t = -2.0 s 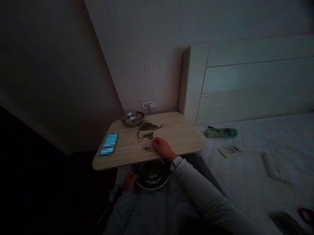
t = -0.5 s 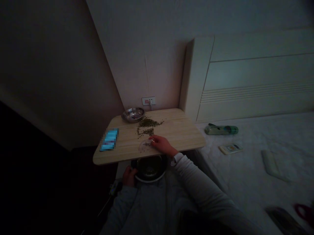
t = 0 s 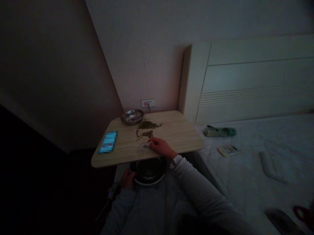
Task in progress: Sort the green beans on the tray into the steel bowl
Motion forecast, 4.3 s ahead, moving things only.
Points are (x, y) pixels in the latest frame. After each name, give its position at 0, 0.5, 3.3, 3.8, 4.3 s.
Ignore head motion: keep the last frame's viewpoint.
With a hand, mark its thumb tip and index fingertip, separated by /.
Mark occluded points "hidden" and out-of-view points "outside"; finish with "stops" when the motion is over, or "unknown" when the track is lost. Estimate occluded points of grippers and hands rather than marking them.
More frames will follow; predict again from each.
clear plastic scraper: (143, 148) (144, 149) (150, 141) stops
right hand: (151, 146)/(148, 142) (151, 146)/(148, 143) (156, 139)/(153, 138) stops

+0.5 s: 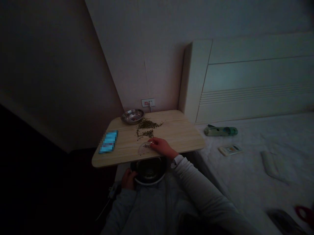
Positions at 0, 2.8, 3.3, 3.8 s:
clear plastic scraper: (144, 148) (150, 140) stops
right hand: (151, 145)/(148, 142) (156, 139)/(153, 137) stops

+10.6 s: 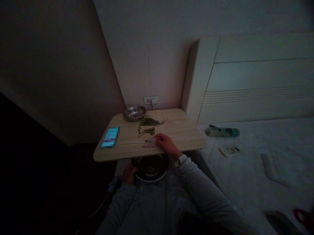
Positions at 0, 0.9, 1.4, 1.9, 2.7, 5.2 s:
clear plastic scraper: (151, 142) (150, 141) (149, 142) (148, 142) (144, 145) (159, 136)
right hand: (158, 141)/(154, 138) (157, 141)/(154, 138) (157, 140)/(153, 137) (156, 140)/(153, 137) (151, 143)/(149, 140) (167, 136)/(164, 134)

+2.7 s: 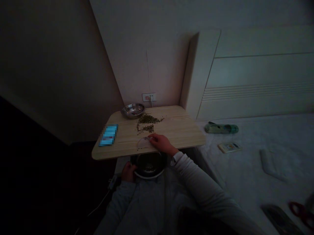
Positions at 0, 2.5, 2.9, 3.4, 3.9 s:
clear plastic scraper: (143, 142) (158, 134) (158, 134) (158, 134) (156, 135)
right hand: (150, 140)/(148, 138) (166, 133)/(163, 131) (166, 133)/(163, 131) (166, 133)/(162, 131) (163, 135)/(160, 133)

